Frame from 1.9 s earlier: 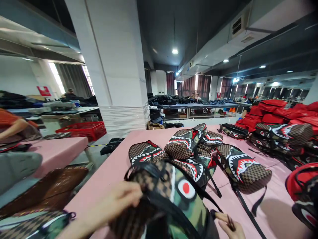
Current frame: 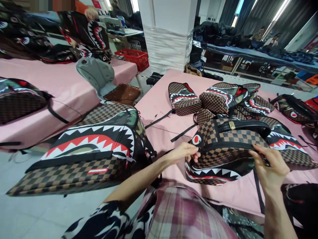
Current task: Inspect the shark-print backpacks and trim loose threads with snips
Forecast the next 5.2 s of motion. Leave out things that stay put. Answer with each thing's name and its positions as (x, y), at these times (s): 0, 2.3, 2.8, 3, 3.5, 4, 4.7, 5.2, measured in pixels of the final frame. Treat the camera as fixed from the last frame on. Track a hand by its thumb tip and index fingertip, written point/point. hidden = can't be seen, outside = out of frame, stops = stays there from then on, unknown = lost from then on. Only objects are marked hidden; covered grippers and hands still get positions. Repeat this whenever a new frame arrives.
checkered camo shark-print backpack: (224, 153) (197, 143) (197, 143) (190, 148) (198, 150) (205, 148) (214, 141) (214, 139)
small black thread snips: (263, 158) (206, 174) (197, 168) (194, 165) (199, 170) (187, 185) (199, 179) (196, 173)
left hand: (197, 148)/(198, 158) (200, 168)/(200, 167) (191, 153)/(209, 138) (194, 143)/(210, 134) (192, 151)/(187, 162) (183, 182)/(188, 180) (196, 184)/(196, 181) (198, 181)/(196, 181)
right hand: (252, 152)/(254, 145) (203, 164)/(200, 164) (193, 169)/(193, 165) (192, 167)/(190, 167) (198, 166)/(196, 167) (193, 188)/(186, 185) (202, 181)/(195, 174) (200, 174)/(196, 173)

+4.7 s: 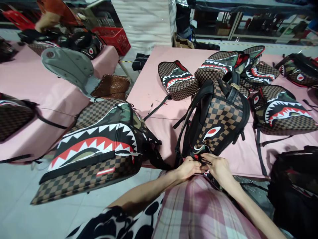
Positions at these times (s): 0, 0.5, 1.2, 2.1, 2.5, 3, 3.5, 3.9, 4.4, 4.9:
small black thread snips: (206, 161) (202, 156) (212, 166) (208, 167) (212, 169) (205, 162) (205, 161) (220, 170) (227, 171) (222, 175)
left hand: (204, 166)/(203, 163) (205, 163)/(203, 164) (208, 168)/(208, 168) (208, 168)/(205, 170) (209, 167)/(207, 170) (207, 169)/(205, 172) (209, 168)/(205, 174) (211, 167)/(212, 173) (211, 170)/(212, 172) (214, 164)/(214, 168)
right hand: (209, 162)/(201, 157) (206, 156)/(202, 156) (212, 166)/(213, 162) (209, 166)/(210, 166) (211, 166)/(210, 166) (208, 166)/(204, 162) (208, 164)/(205, 162) (217, 166)/(218, 175) (217, 167)/(216, 174) (231, 176)/(224, 161)

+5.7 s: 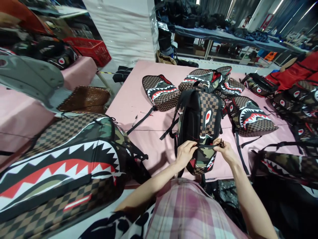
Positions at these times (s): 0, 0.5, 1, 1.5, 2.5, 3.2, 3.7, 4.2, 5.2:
checkered camo shark-print backpack: (199, 131) (199, 128) (196, 123) (192, 125) (188, 126) (188, 125) (188, 125) (186, 126) (175, 132)
small black thread snips: (221, 143) (222, 132) (214, 119) (198, 115) hidden (193, 111) hidden hidden (217, 139)
left hand: (196, 147)/(197, 145) (199, 136)/(202, 137) (196, 124)/(198, 125) (192, 120)/(194, 121) (193, 120)/(194, 122) (187, 116)/(187, 117) (186, 115)/(186, 116) (186, 116)/(187, 116) (165, 126)/(165, 120)
right hand: (213, 147)/(215, 146) (216, 135)/(217, 134) (211, 120)/(213, 114) (199, 115)/(198, 116) (188, 116)/(188, 120) (195, 115)/(196, 117) (192, 110)/(192, 112) (187, 113)/(188, 116) (212, 137)/(210, 140)

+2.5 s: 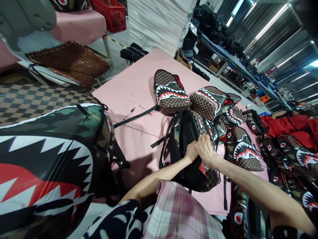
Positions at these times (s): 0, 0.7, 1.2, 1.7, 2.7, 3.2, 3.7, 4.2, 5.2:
checkered camo shark-print backpack: (194, 153) (195, 152) (195, 152) (193, 153) (178, 155) (177, 167) (197, 169) (190, 171) (205, 197)
small black thread snips: hidden (207, 140) hidden hidden (214, 173) (212, 178) (208, 186) (202, 198) (208, 185)
left hand: (200, 146)/(200, 148) (196, 141)/(196, 142) (196, 139)/(196, 140) (196, 140)/(197, 140) (170, 144)/(172, 136) unknown
right hand: (201, 145)/(197, 147) (208, 145)/(207, 147) (206, 138)/(205, 140) (201, 140)/(199, 142) (211, 169)/(206, 169) (207, 162)/(199, 162) (204, 204)/(192, 192) (201, 196)/(191, 187) (212, 188)/(207, 187)

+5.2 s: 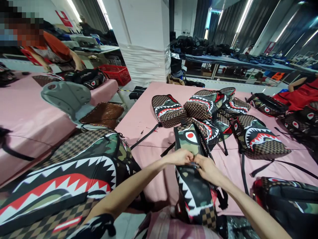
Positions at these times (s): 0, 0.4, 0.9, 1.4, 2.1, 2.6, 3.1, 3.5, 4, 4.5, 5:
checkered camo shark-print backpack: (195, 176) (200, 166) (196, 165) (198, 164) (203, 154) (210, 157) (209, 154) (200, 148) (199, 146) (199, 146) (198, 149)
small black thread snips: (196, 165) (215, 165) (202, 165) (209, 175) (200, 191) (200, 203) (199, 190) (201, 177) (203, 180) (196, 163) (193, 163)
left hand: (191, 165)/(190, 166) (210, 159)/(212, 154) (200, 155)/(201, 156) (196, 160)/(193, 163) (195, 190)/(197, 188) unknown
right hand: (199, 167)/(195, 168) (214, 166)/(211, 165) (203, 168)/(201, 168) (203, 176)/(200, 174) (208, 198)/(197, 194) (213, 211)/(199, 202) (198, 195)/(197, 188) (202, 177)/(200, 177) (207, 184)/(202, 175) (198, 166)/(198, 163) (196, 164)/(195, 164)

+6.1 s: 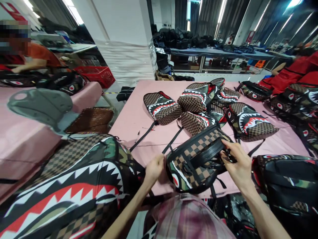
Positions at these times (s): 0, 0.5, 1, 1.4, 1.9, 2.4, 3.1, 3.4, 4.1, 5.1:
checkered camo shark-print backpack: (199, 159) (204, 157) (207, 161) (204, 159) (201, 150) (199, 151) (199, 160) (199, 161) (202, 157) (203, 162)
small black thread snips: (229, 155) (218, 176) (232, 172) (238, 163) (233, 153) (230, 133) (213, 135) (205, 132) hidden hidden
left hand: (165, 159)/(167, 159) (186, 157)/(188, 145) (210, 154)/(209, 150) (191, 140)/(192, 134) (219, 156)/(215, 143) (219, 162)/(215, 144) (225, 172)/(212, 150) (218, 163)/(209, 160) (196, 128)/(197, 126) (193, 134)/(190, 137)
right hand: (223, 149)/(220, 138) (212, 177)/(218, 176) (229, 165)/(226, 165) (238, 162)/(232, 158) (233, 152)/(228, 147) (224, 135)/(222, 129) (206, 139)/(201, 137) (200, 138)/(195, 137) (201, 122)/(205, 126) (210, 129)/(219, 135)

